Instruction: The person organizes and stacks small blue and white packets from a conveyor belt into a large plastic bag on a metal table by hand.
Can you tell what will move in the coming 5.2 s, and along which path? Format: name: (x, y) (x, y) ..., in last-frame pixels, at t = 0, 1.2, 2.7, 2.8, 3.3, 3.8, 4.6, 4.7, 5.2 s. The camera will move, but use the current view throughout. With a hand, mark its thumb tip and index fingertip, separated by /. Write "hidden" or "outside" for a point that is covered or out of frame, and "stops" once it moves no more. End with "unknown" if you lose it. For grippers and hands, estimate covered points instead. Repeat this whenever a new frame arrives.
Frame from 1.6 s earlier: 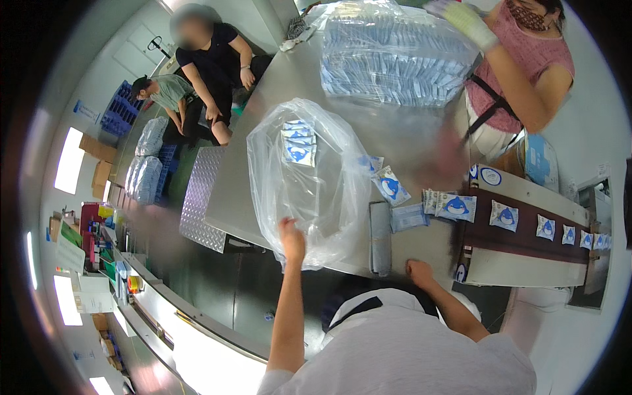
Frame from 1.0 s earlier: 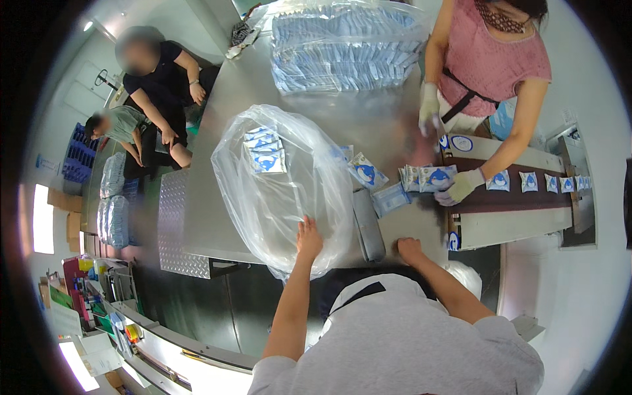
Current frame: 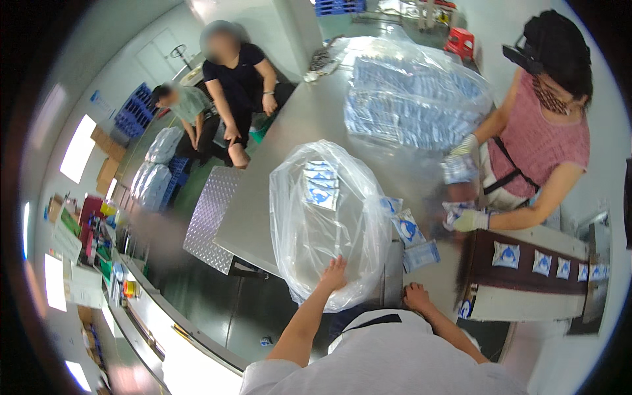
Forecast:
stack of blue and white packets: (321, 185) (316, 182) (330, 185) (333, 185) (342, 177) stops
stack of blue and white packets: (421, 256) (421, 256) (421, 256) (421, 256) (421, 256) (417, 258) (419, 289) (422, 288) (427, 289)
left hand: (343, 281)/(345, 261) (337, 221)/(332, 207) (345, 218)/(342, 203) (347, 219)/(345, 204) (348, 218)/(344, 203) (343, 215)/(342, 199) (345, 217)/(344, 201) (348, 218)/(346, 201) (350, 219)/(346, 201)
right hand: (405, 298)/(407, 289) (325, 189)/(325, 165) (338, 197)/(333, 173) (339, 195)/(336, 172) (350, 239)/(349, 226) (415, 285)/(416, 274) (425, 299)/(427, 292) (427, 297)/(429, 291) (426, 298)/(429, 286)

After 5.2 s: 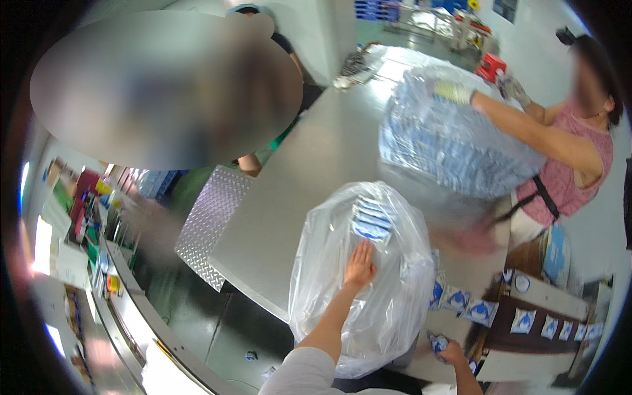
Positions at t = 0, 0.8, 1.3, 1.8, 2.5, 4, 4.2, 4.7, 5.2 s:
stack of blue and white packets: (438, 346) (438, 344) (437, 344) (438, 344) (431, 343) (423, 363) (429, 369) (460, 321) (447, 302)
right hand: (435, 352)/(439, 340) (432, 350)/(438, 340) (432, 349)/(440, 341) (432, 351)/(438, 339) (427, 352)/(434, 339) (427, 373)/(433, 362) (437, 374)/(439, 362) (461, 332)/(474, 312) (448, 312)/(463, 292)

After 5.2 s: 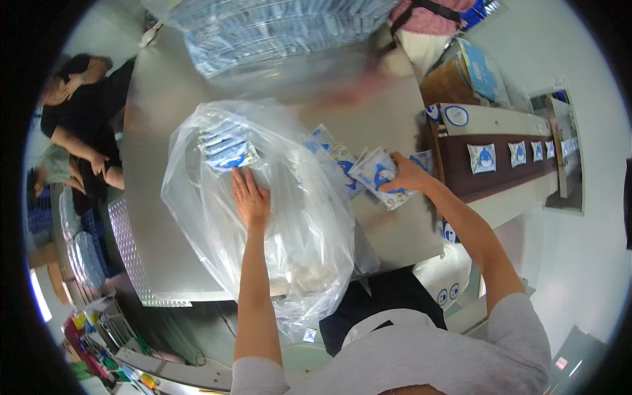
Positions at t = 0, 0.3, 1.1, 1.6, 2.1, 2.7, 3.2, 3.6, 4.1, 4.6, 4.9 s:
stack of blue and white packets: (378, 175) (355, 174) (302, 135) (248, 162) (233, 164) (242, 161) stops
stack of blue and white packets: hidden hidden hidden hidden hidden (439, 167) (413, 172) (404, 200) (403, 171) (379, 180) (345, 179)
left hand: (258, 188)/(246, 168) (261, 185)/(247, 166) (270, 185)/(254, 169) (277, 193)/(271, 181) (265, 199)/(253, 184) (257, 197)/(247, 182) (261, 197)/(253, 181) stops
right hand: (382, 190)/(389, 157) (351, 184)/(352, 165) (299, 173)/(294, 119) (261, 178)/(232, 148) (242, 199)/(229, 176) (435, 171)/(429, 152) (415, 185)/(417, 163) (402, 218)/(413, 198) (401, 189)/(403, 159) (379, 199)/(373, 167) (351, 198)/(349, 165)

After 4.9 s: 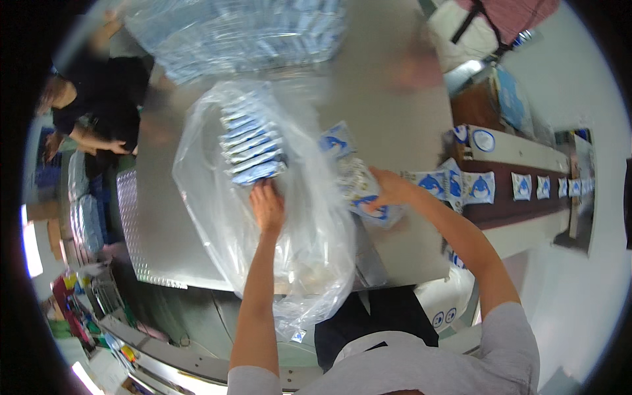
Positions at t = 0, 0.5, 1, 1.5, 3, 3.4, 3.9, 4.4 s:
stack of blue and white packets: (365, 192) (354, 151) (260, 182) (249, 161) stops
stack of blue and white packets: hidden hidden hidden (415, 186) (395, 186) (401, 159) (466, 210) (445, 212)
left hand: (274, 197)/(267, 178) (287, 193)/(276, 172) (296, 223)/(293, 207) (282, 212)/(278, 201) (305, 242)/(291, 227) (309, 245)/(298, 228) (306, 236)/(302, 223) (304, 242)/(300, 226)
right hand: (367, 211)/(370, 176) (373, 182)/(378, 116) (282, 191)/(257, 159) (463, 167)/(455, 153) (403, 206)/(401, 172) (411, 178)/(398, 145) (477, 228)/(467, 194) (450, 233)/(467, 192)

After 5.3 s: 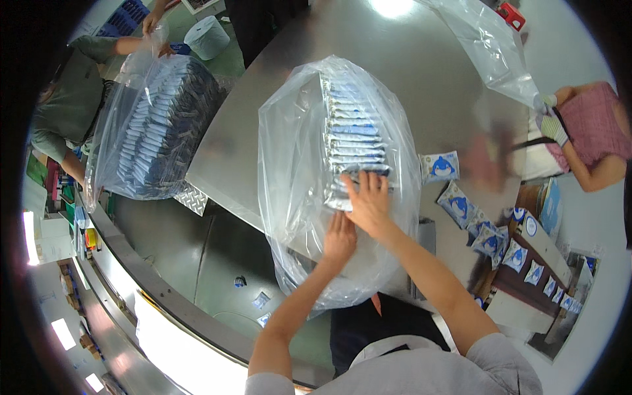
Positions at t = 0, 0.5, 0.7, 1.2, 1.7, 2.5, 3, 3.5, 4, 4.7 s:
large clear plastic bag: (339, 183) (339, 183) (339, 183) (341, 170) (348, 161) stops
stack of blue and white packets: (353, 191) (370, 160) (364, 161) (357, 164) stops
stack of blue and white packets: hidden hidden hidden hidden (489, 230) (464, 242) (429, 261) (420, 263) (348, 200) (349, 187)
left hand: (353, 229)/(350, 215) (374, 208)/(373, 191) (372, 212)/(368, 192) (359, 221)/(357, 201) (339, 205)/(344, 189) (334, 205)/(332, 184) (331, 202)/(334, 185) (338, 203)/(343, 187) (345, 213)/(348, 195) (344, 232)/(347, 217)
right hand: (350, 206)/(349, 176) (364, 179)/(360, 139) (354, 183)/(348, 141) (390, 86)/(394, 82) (408, 179)/(428, 156) (467, 250)/(469, 231) (430, 273)/(431, 245) (411, 279)/(436, 256) (355, 229)/(361, 190) (365, 215)/(387, 184)

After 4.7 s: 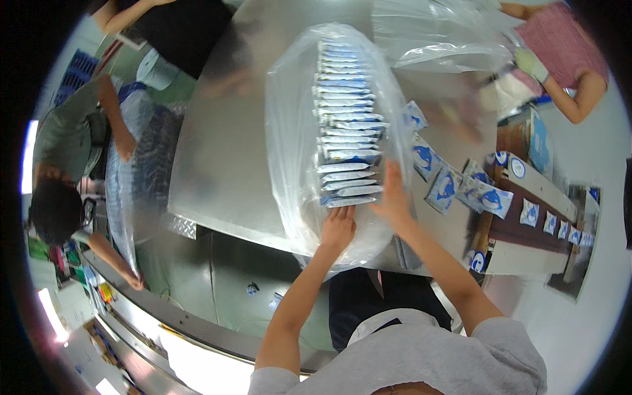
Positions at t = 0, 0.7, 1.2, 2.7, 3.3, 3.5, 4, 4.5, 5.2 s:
stack of blue and white packets: (488, 198) (494, 203) (452, 197) (331, 207) (335, 208) stops
left hand: (351, 223)/(350, 205) (335, 217)/(340, 198) (332, 219)/(337, 199) (356, 247)/(357, 231) (348, 258)/(347, 240) (347, 248)/(345, 233) (348, 254)/(343, 228) (351, 255)/(343, 230) (348, 249)/(344, 230)
right hand: (370, 201)/(386, 162) (492, 206)/(493, 184) (442, 205)/(455, 195) (340, 217)/(331, 199) (340, 216)/(331, 199) (343, 218)/(334, 200) (333, 204)/(330, 170) (332, 111)/(337, 90) (357, 235)/(336, 218)

